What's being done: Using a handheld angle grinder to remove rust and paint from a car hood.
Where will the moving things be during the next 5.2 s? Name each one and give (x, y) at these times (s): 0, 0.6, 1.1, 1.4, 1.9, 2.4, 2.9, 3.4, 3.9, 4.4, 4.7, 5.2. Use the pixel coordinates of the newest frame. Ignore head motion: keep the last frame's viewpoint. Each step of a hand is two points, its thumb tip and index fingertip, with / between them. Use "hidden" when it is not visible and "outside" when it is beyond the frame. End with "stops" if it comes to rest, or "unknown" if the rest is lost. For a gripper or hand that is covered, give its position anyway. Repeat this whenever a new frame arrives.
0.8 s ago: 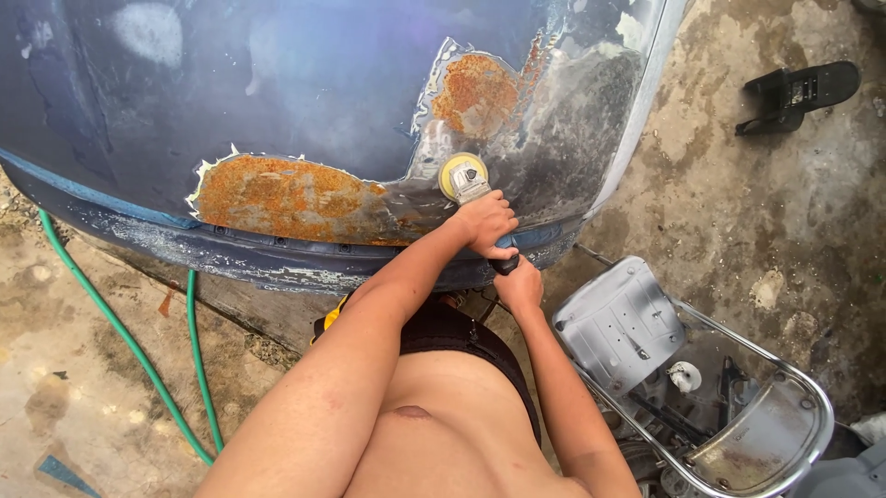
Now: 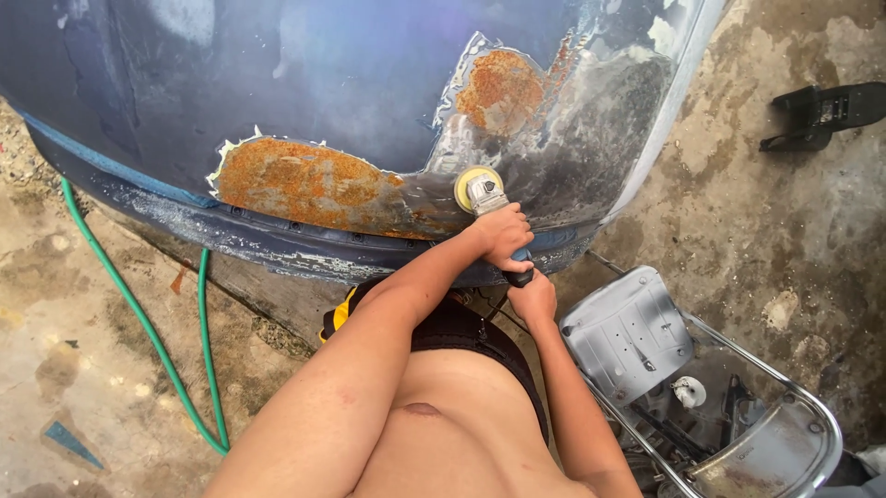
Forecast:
blue angle grinder with yellow disc: (497, 225) (478, 213) (479, 204) (477, 200) (471, 213) (476, 192) (482, 206) (485, 173) (492, 176) (493, 168) (511, 207) (499, 166)
left hand: (527, 268)/(517, 242) (515, 254)/(502, 227) (518, 245)/(500, 221) (519, 241)/(498, 216) (521, 246)/(495, 223) (525, 221)/(504, 199) (535, 219)/(503, 203) (533, 189)/(508, 175) (535, 178)/(508, 170) (536, 165)/(509, 161) (552, 205)/(526, 202) (540, 165)/(516, 160)
right hand: (514, 287)/(518, 279) (503, 273)/(507, 268) (501, 264)/(504, 261) (497, 261)/(503, 256) (501, 264)/(504, 260) (507, 247)/(512, 241) (527, 244)/(530, 237) (523, 220)/(525, 215) (544, 210)/(542, 206) (547, 197)/(546, 192) (566, 229)/(563, 228) (555, 198)/(551, 191)

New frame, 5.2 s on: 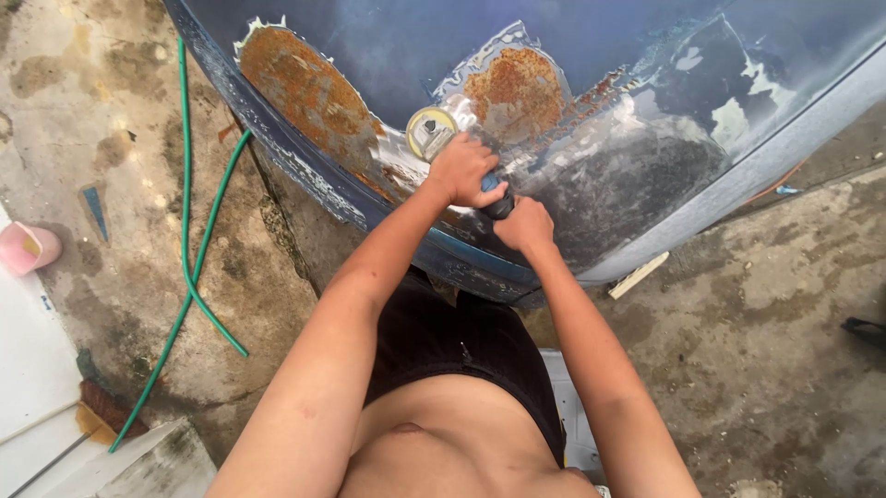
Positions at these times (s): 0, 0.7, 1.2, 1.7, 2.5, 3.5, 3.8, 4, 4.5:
blue angle grinder with yellow disc: (464, 166) (475, 190) (472, 174) (471, 192) (450, 187) (453, 172) (452, 167) (443, 169) (449, 158)
left hand: (505, 188)/(486, 171) (515, 212)/(495, 194) (515, 196)/(495, 179) (510, 212)/(492, 193) (480, 178)/(447, 190) (490, 171)/(458, 181) (491, 165)/(455, 172) (483, 162)/(449, 179) (485, 158)/(451, 166)
right hand: (499, 227)/(505, 220) (507, 247)/(513, 241) (502, 234)/(510, 226) (502, 249)/(507, 244) (480, 247)/(484, 234) (474, 233)/(478, 234) (469, 230)/(473, 232) (474, 226)/(479, 224) (466, 223)/(472, 224)

